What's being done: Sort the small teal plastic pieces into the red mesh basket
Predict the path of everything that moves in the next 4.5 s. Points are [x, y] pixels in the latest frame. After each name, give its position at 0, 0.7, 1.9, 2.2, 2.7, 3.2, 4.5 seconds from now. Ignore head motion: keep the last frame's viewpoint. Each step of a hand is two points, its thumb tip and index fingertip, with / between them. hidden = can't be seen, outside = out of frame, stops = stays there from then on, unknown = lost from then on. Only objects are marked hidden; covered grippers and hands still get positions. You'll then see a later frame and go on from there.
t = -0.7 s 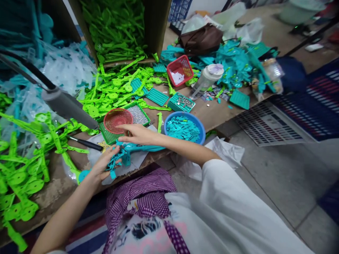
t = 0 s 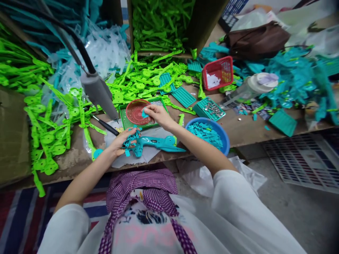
handful of small teal plastic pieces: [132, 140] [130, 135] [121, 152] [122, 154] [126, 150] [125, 148] [117, 140]
left hand: [139, 129]/[139, 130] [139, 127]/[137, 126] [127, 141]/[127, 139] [129, 142]/[130, 142] [133, 139]/[134, 142] [133, 138]/[132, 140] [112, 133]/[111, 126]
right hand: [142, 110]/[143, 114] [139, 116]/[138, 120] [137, 120]/[132, 122] [140, 125]/[134, 128] [129, 139]/[129, 137] [133, 136]/[130, 135] [120, 146]/[121, 138]

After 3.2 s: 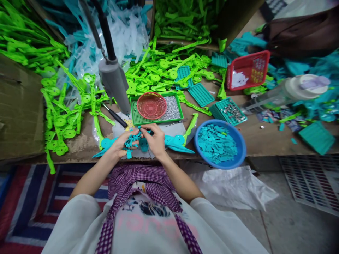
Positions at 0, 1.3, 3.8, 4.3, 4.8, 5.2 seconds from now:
handful of small teal plastic pieces: [132, 140] [125, 131] hidden [123, 132] [125, 133] [127, 133]
left hand: [141, 131]/[140, 133] [121, 123]/[120, 116] unknown
right hand: [142, 129]/[139, 128] [127, 138]/[129, 129] [141, 127]/[133, 128] [149, 113]/[143, 113] [143, 109]/[141, 106] [144, 112]/[144, 114]

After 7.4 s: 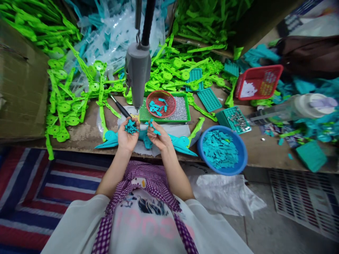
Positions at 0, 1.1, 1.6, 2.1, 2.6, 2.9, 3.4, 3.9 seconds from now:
left hand: [128, 121]/[128, 117] [132, 121]/[136, 113] [126, 122]/[130, 117] [129, 123]/[131, 118] [130, 122]/[133, 116] [131, 122]/[132, 117] [128, 121]/[131, 115] [143, 123]/[144, 115]
right hand: [150, 122]/[152, 125] [138, 128]/[139, 119] [138, 128]/[135, 123] [145, 121]/[148, 120] [147, 120]/[150, 120] [147, 120]/[148, 121] [148, 123]/[148, 119] [152, 123]/[152, 118]

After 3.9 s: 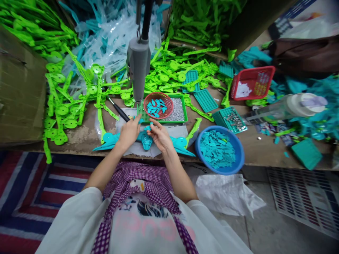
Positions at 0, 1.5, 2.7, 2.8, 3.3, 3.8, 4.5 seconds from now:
handful of small teal plastic pieces: hidden [129, 134] [138, 141] [135, 136] [139, 124] [132, 130] [131, 131]
left hand: [141, 125]/[141, 116] [134, 122]/[141, 127] [140, 133]/[146, 129] [135, 128]/[141, 122] [138, 116]/[142, 105] [130, 121]/[133, 110] [130, 124]/[131, 114]
right hand: [149, 124]/[149, 119] [148, 115]/[144, 119] [163, 111]/[162, 105] [152, 121]/[151, 114] [144, 127]/[141, 116] [140, 126]/[141, 123] [150, 122]/[148, 124]

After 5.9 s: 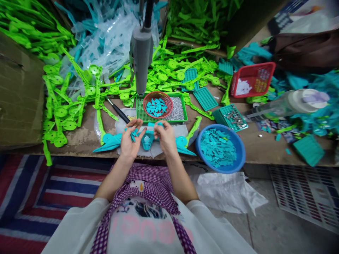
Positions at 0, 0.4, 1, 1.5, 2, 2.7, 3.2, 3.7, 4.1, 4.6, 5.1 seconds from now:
handful of small teal plastic pieces: [135, 133] [136, 133] [136, 132] [136, 132] [136, 132] [136, 132] [136, 132] [141, 135] [161, 106] [158, 106] [158, 106]
left hand: [137, 127]/[135, 122] [132, 123]/[141, 120] [132, 128]/[135, 112] [131, 128]/[134, 113] [131, 127]/[135, 113] [131, 128]/[136, 113] [131, 130]/[137, 115] [141, 129]/[145, 126] [163, 107]/[166, 99] [162, 101]/[162, 101] [212, 156]/[213, 151]
right hand: [154, 124]/[156, 124] [156, 106]/[157, 102] [139, 137]/[139, 125] [141, 136]/[139, 125] [145, 132]/[143, 125] [147, 143]/[138, 131] [148, 143]/[140, 130] [163, 137]/[160, 125] [189, 138]/[188, 130] [225, 143]/[223, 139] [248, 153]/[238, 150]

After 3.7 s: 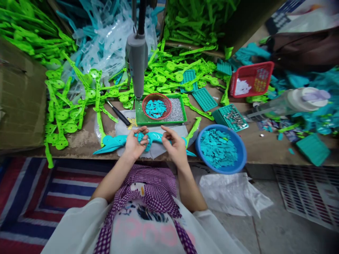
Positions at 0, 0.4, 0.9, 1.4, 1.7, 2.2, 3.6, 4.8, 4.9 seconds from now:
handful of small teal plastic pieces: [140, 137] [160, 107] [157, 108] stops
handful of small teal plastic pieces: hidden hidden hidden hidden hidden hidden [177, 134] [143, 146] [143, 146]
left hand: [140, 131]/[144, 127] [162, 108]/[165, 100] [161, 103]/[161, 103] [213, 157]/[214, 152] [213, 160]/[210, 155] [213, 161]/[210, 158] [185, 118]/[185, 129] [152, 127]/[150, 138] [153, 127]/[150, 139]
right hand: [162, 138]/[159, 126] [188, 139]/[187, 131] [225, 143]/[222, 140] [248, 153]/[238, 151] [244, 151]/[235, 150] [244, 149]/[234, 148] [191, 127]/[186, 125] [148, 130]/[145, 131] [147, 130]/[146, 130]

